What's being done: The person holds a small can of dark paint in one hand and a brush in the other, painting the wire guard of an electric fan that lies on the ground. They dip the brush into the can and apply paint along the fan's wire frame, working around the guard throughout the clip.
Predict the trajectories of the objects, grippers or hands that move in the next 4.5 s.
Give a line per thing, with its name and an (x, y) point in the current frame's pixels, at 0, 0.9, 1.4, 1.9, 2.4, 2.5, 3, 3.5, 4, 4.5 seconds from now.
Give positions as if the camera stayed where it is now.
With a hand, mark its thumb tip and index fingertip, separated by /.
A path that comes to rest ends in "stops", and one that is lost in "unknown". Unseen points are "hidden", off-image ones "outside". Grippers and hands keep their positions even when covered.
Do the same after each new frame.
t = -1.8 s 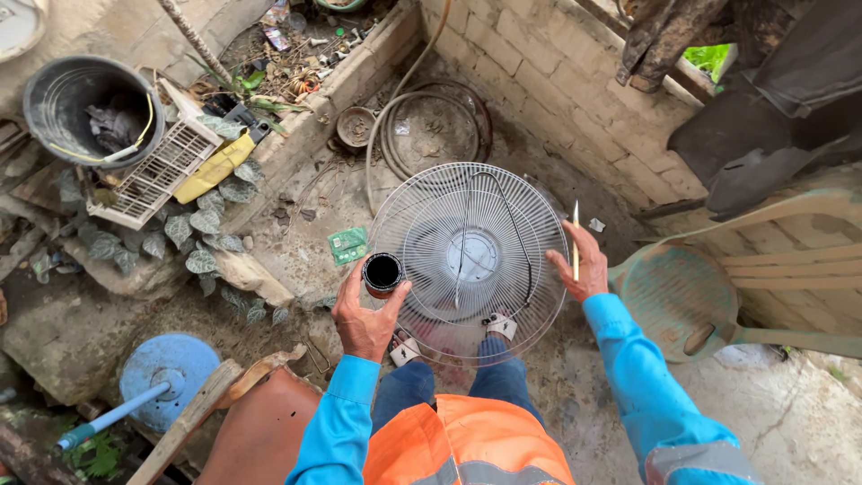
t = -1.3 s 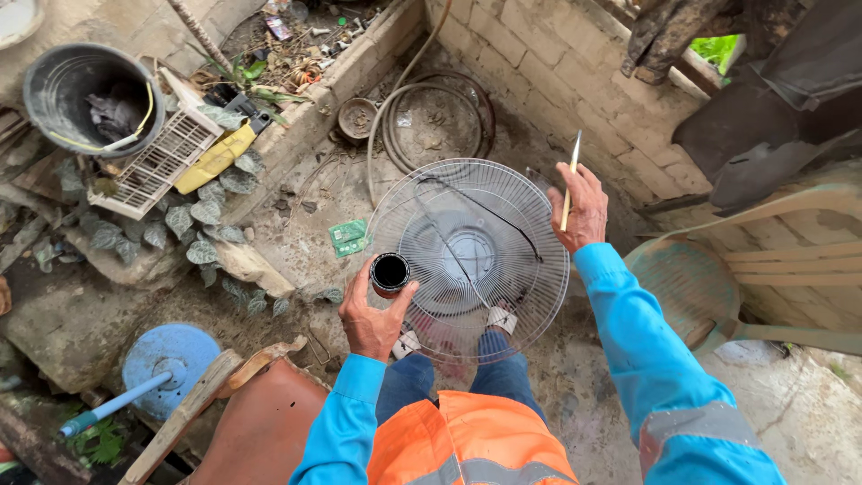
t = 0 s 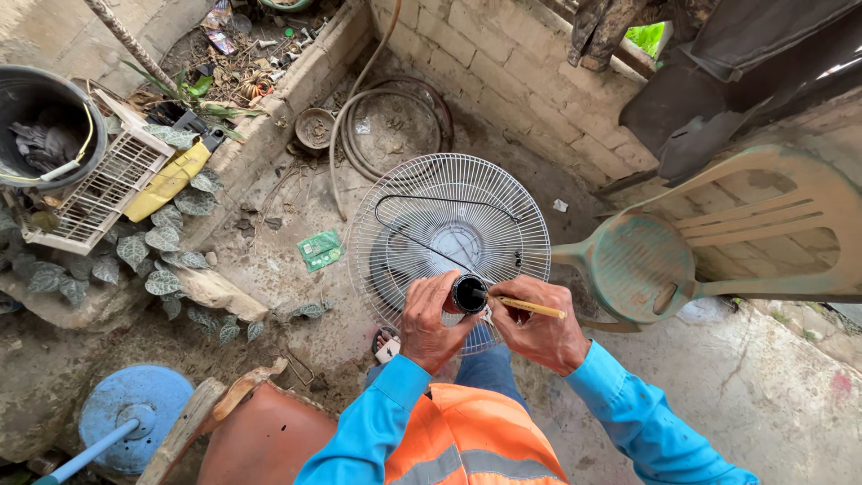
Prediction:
small can of dark paint: (469, 294) (443, 298) (431, 302) (436, 292) (437, 286) (435, 286) (438, 281) (442, 281) (444, 282) (450, 281)
thin wooden-handled paintbrush: (520, 304) (540, 340) (525, 304) (511, 300) (512, 299) (521, 305) (526, 312) (528, 314) stops
left hand: (478, 313)/(458, 271) (460, 315)/(435, 275) (451, 317)/(418, 286) (457, 306)/(425, 270) (456, 303)/(426, 264) (455, 303)/(425, 264) (457, 298)/(428, 258) (461, 298)/(434, 259) (463, 299)/(436, 259) (468, 299)/(443, 258)
right hand: (492, 302)/(491, 291) (519, 333)/(516, 323) (512, 304)/(509, 295) (500, 295)/(498, 286) (500, 294)/(500, 287) (509, 298)/(507, 291) (513, 304)/(514, 297) (515, 308)/(517, 299) (515, 310)/(515, 300) (523, 309)/(523, 300)

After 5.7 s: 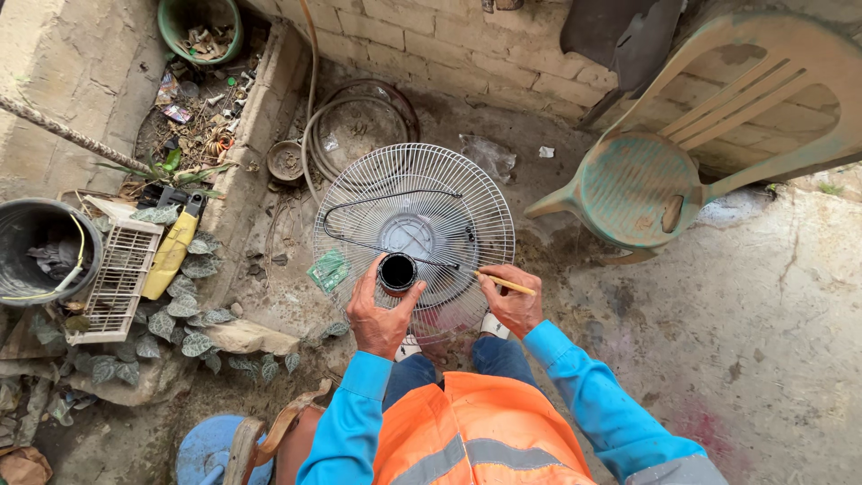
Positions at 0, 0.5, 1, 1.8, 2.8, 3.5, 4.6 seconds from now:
small can of dark paint: (397, 273) (395, 273) (395, 273) (393, 275) (358, 281) (355, 281) (364, 281)
thin wooden-handled paintbrush: (493, 279) (489, 276) (491, 277) (483, 289) (461, 288) (445, 300) (475, 304)
left hand: (421, 285)/(384, 254) (420, 285)/(382, 253) (420, 286)/(381, 255) (417, 288)/(379, 258) (381, 292)/(344, 261) (377, 296)/(346, 261) (385, 298)/(356, 260)
right hand: (482, 277)/(481, 270) (474, 274)/(475, 267) (478, 275)/(476, 267) (470, 287)/(467, 276) (448, 286)/(449, 274) (437, 295)/(440, 284) (467, 298)/(468, 286)

